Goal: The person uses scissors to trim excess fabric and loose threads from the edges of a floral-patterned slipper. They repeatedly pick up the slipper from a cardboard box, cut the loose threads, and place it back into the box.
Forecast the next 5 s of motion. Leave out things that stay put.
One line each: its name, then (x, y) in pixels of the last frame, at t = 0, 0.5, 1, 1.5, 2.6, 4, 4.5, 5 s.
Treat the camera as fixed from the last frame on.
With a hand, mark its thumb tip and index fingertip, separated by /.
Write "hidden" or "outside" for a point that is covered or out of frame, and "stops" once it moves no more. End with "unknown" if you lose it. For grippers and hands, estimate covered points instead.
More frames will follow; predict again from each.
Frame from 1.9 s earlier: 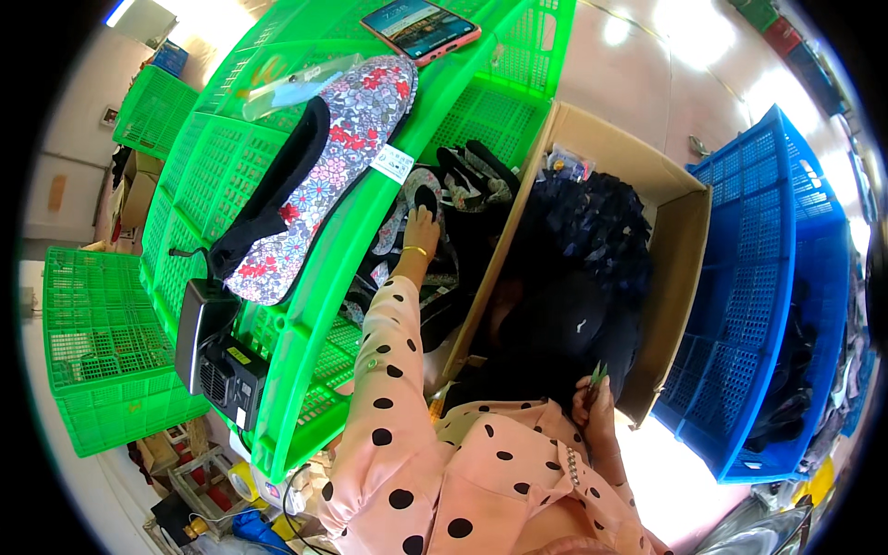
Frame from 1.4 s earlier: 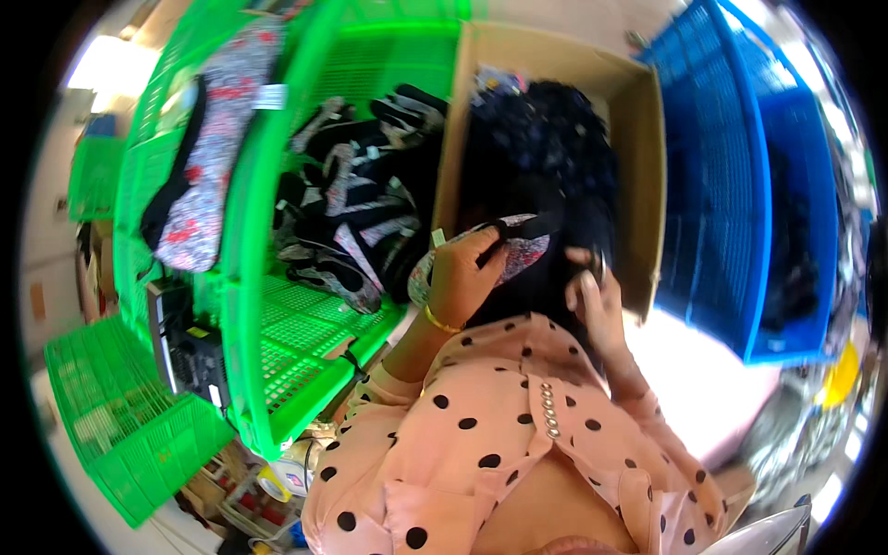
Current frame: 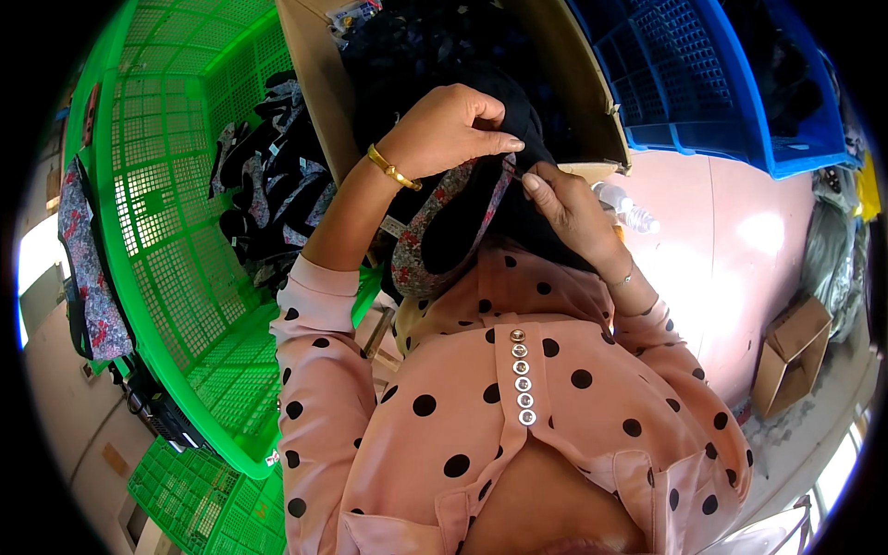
small thread snips: (524, 176) (516, 163) (521, 161) (526, 160) (545, 187) (537, 232) (534, 203) (531, 177)
floral slipper with black lining: (451, 222) (451, 221) hidden hidden (487, 247) (481, 315) (488, 310) (458, 205)
left hand: (516, 145)/(475, 146) (515, 144)/(477, 146) (485, 118)/(467, 91) (489, 196)/(472, 183) (487, 216)/(505, 203) (499, 300)/(502, 254) (509, 311)/(513, 277) (461, 163)/(441, 157)
right hand: (525, 180)/(535, 193) (513, 176)/(527, 181) (519, 155)/(535, 180) (520, 174)/(535, 170) (532, 212)/(568, 187) (522, 277)/(521, 250) (540, 303)/(525, 257) (487, 177)/(497, 163)

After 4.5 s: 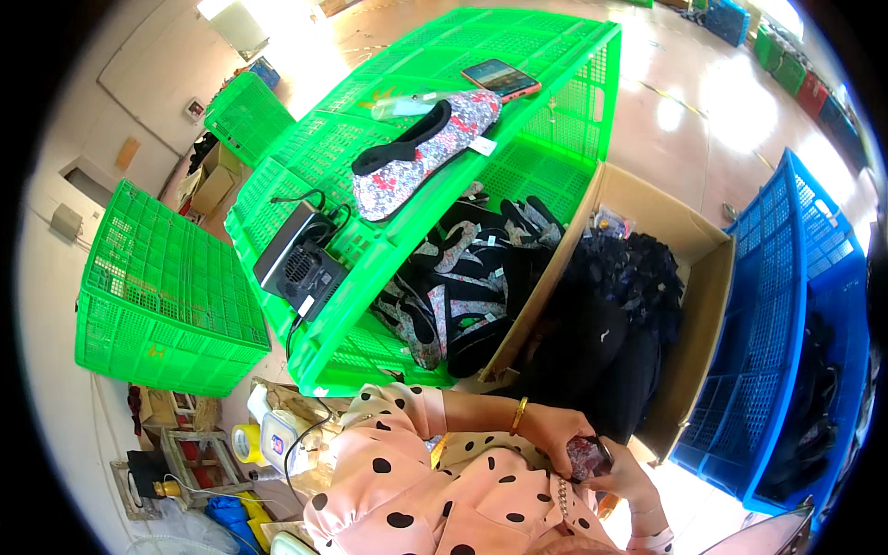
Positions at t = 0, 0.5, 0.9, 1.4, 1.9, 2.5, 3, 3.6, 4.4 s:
small thread snips: (619, 436) (627, 423) (632, 414) (644, 423) (631, 420) (628, 407) (645, 400) (618, 465) (612, 468)
floral slipper with black lining: (588, 458) (610, 403) (595, 420) (599, 414) (599, 418) (600, 414) (582, 402) (584, 434) (582, 448)
left hand: (563, 476)/(576, 462) (607, 386)/(606, 375) (598, 388)/(606, 386) (595, 379)/(608, 372) (620, 397)/(624, 392) (625, 380)/(624, 376) (595, 387)/(594, 366) (554, 406)/(536, 419) (605, 423)/(595, 421)
right hand: (575, 486)/(587, 459) (611, 404)/(624, 402) (629, 422)/(641, 406) (637, 429)/(640, 430) (620, 424)/(635, 431) (623, 409)/(634, 419) (632, 397)/(641, 389) (595, 466)/(608, 441) (596, 467)/(605, 453)

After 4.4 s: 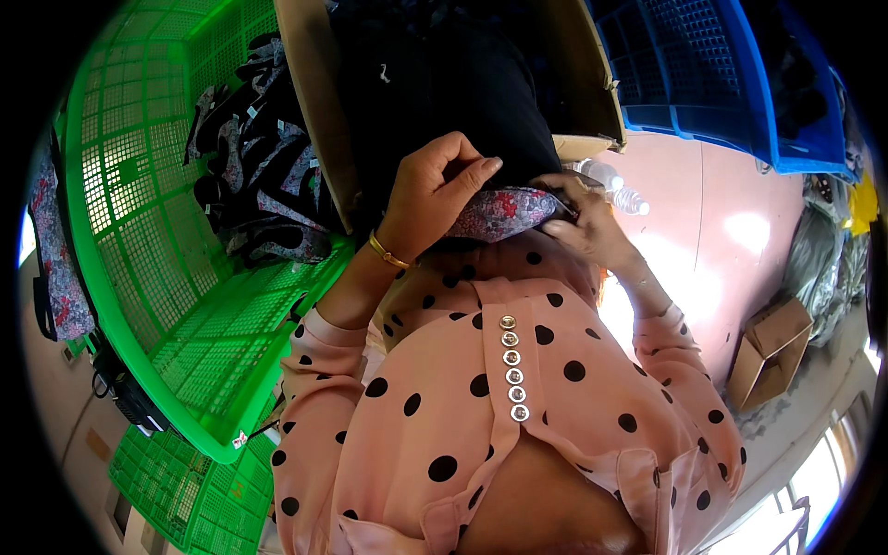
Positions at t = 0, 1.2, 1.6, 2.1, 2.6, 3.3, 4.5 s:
small thread snips: (562, 203) (555, 135) (495, 127) (545, 143) (561, 190) hidden hidden
floral slipper with black lining: (497, 214) (468, 168) (437, 138) (422, 146) (482, 186) (529, 255) (501, 136)
left hand: (491, 164)/(476, 174) (447, 156)/(451, 174) (395, 132)/(424, 113) (483, 200)/(446, 178) (496, 240)/(470, 207) (523, 288)/(514, 247) (468, 166)/(461, 116)
right hand: (540, 218)/(537, 189) (537, 144)/(531, 161) (466, 150)/(484, 122) (510, 170)/(526, 162) (526, 198)/(541, 176) (537, 269)/(522, 257) (509, 139)/(529, 117)

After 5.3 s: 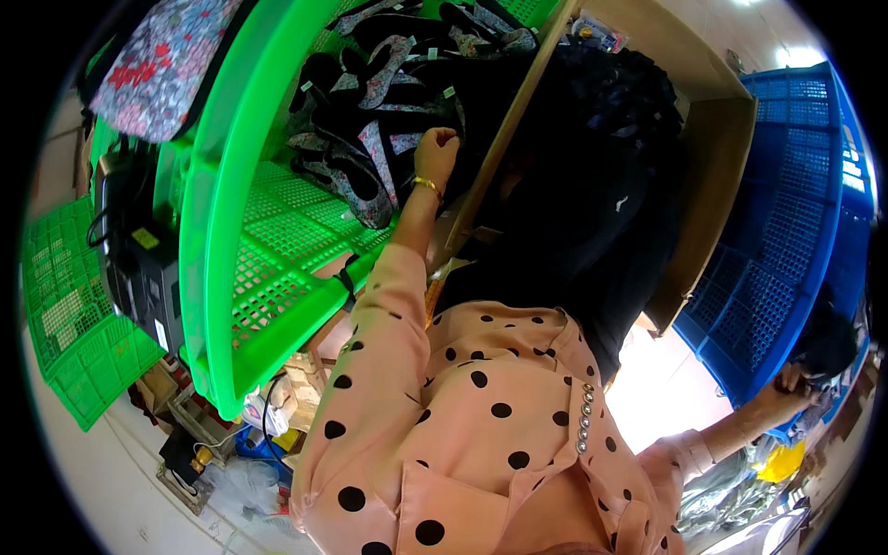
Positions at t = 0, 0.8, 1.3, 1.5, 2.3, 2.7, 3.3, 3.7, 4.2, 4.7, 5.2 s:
small thread snips: hidden (679, 265) (648, 314) (640, 334) (623, 327) (623, 349) (661, 362) (682, 352) (687, 341) (652, 312) (672, 338)
floral slipper with black lining: hidden (547, 173) (580, 301) (593, 324) (584, 337) (569, 318) (611, 329) (628, 314) (613, 289) (599, 292) (615, 322)
left hand: (456, 139)/(454, 135) (507, 216)/(503, 199) (564, 346)/(584, 335) (613, 303)/(622, 292) (631, 309)/(622, 308) (629, 287)/(632, 271) (624, 345)/(648, 321) (646, 314)/(675, 280) (575, 248)/(586, 203) (585, 299)/(609, 282) (627, 298)/(642, 297)
right hand: (808, 375)/(795, 362) (686, 271)/(651, 261) (623, 320)/(627, 298) (614, 339)/(622, 312) (621, 333)/(635, 339) (604, 350)/(613, 334) (670, 378)/(656, 348) (691, 367)/(659, 357) (695, 353)/(665, 343) (637, 312)/(643, 309) (664, 321)/(665, 333)

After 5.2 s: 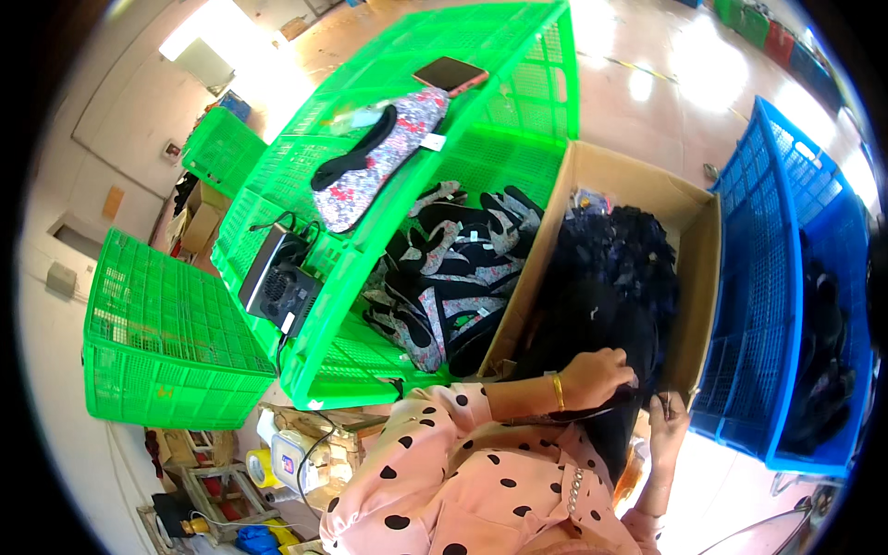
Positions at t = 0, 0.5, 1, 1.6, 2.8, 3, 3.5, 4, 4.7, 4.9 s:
small thread snips: (665, 405) (660, 396) (637, 403) (657, 388) (639, 398) (636, 398) (627, 389) (646, 392) (626, 390) (644, 390)
floral slipper with black lining: (608, 402) (576, 398) (576, 399) (578, 395) (582, 394) (579, 395) (585, 395) (596, 387) (586, 406) (601, 408)
left hand: (617, 384)/(629, 380) (627, 392)/(627, 385) (639, 383)/(632, 380) (642, 336)/(642, 324) (617, 372)/(629, 365) (616, 374)/(623, 372) (635, 372)/(637, 370) (605, 409)/(613, 393) (612, 392)/(615, 387) (612, 397)/(617, 390)
right hand: (654, 393)/(656, 403) (652, 397)/(665, 384) (630, 406)/(629, 416) (660, 393)/(643, 413) (639, 401)/(637, 408) (637, 402)/(634, 409) (628, 395)/(632, 411) (649, 392)/(633, 404) (619, 400)/(637, 402) (650, 396)/(650, 406)

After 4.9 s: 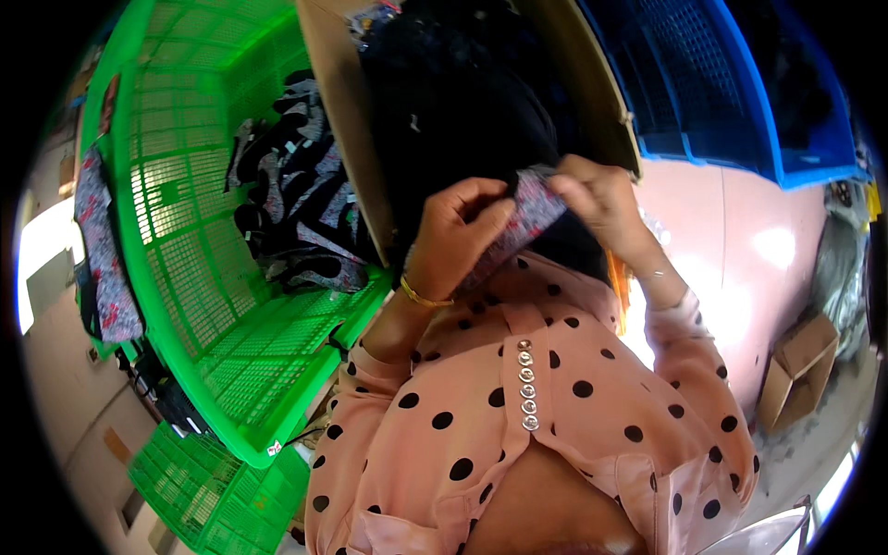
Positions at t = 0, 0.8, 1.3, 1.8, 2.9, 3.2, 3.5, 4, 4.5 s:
small thread snips: (547, 172) (531, 224) (518, 217) (511, 160) (555, 167) (550, 167) (533, 163) (538, 129) (546, 178)
floral slipper with black lining: (506, 229) (509, 275) (493, 243) (472, 196) (492, 202) (491, 200) (490, 202) (478, 198) (423, 183)
left hand: (508, 209)/(510, 194) (500, 331)/(508, 261) (478, 282)/(484, 253) (442, 145)/(443, 129) (492, 160)/(495, 146) (493, 155)/(494, 150) (496, 159)/(488, 151) (402, 116)/(398, 97) (394, 144)/(388, 135)
right hand: (559, 176)/(571, 185) (516, 278)/(510, 251) (510, 283)/(508, 241) (500, 171)/(511, 156) (548, 179)/(570, 177) (542, 180)/(568, 176) (528, 180)/(559, 173) (535, 136)/(536, 141) (521, 205)/(530, 157)

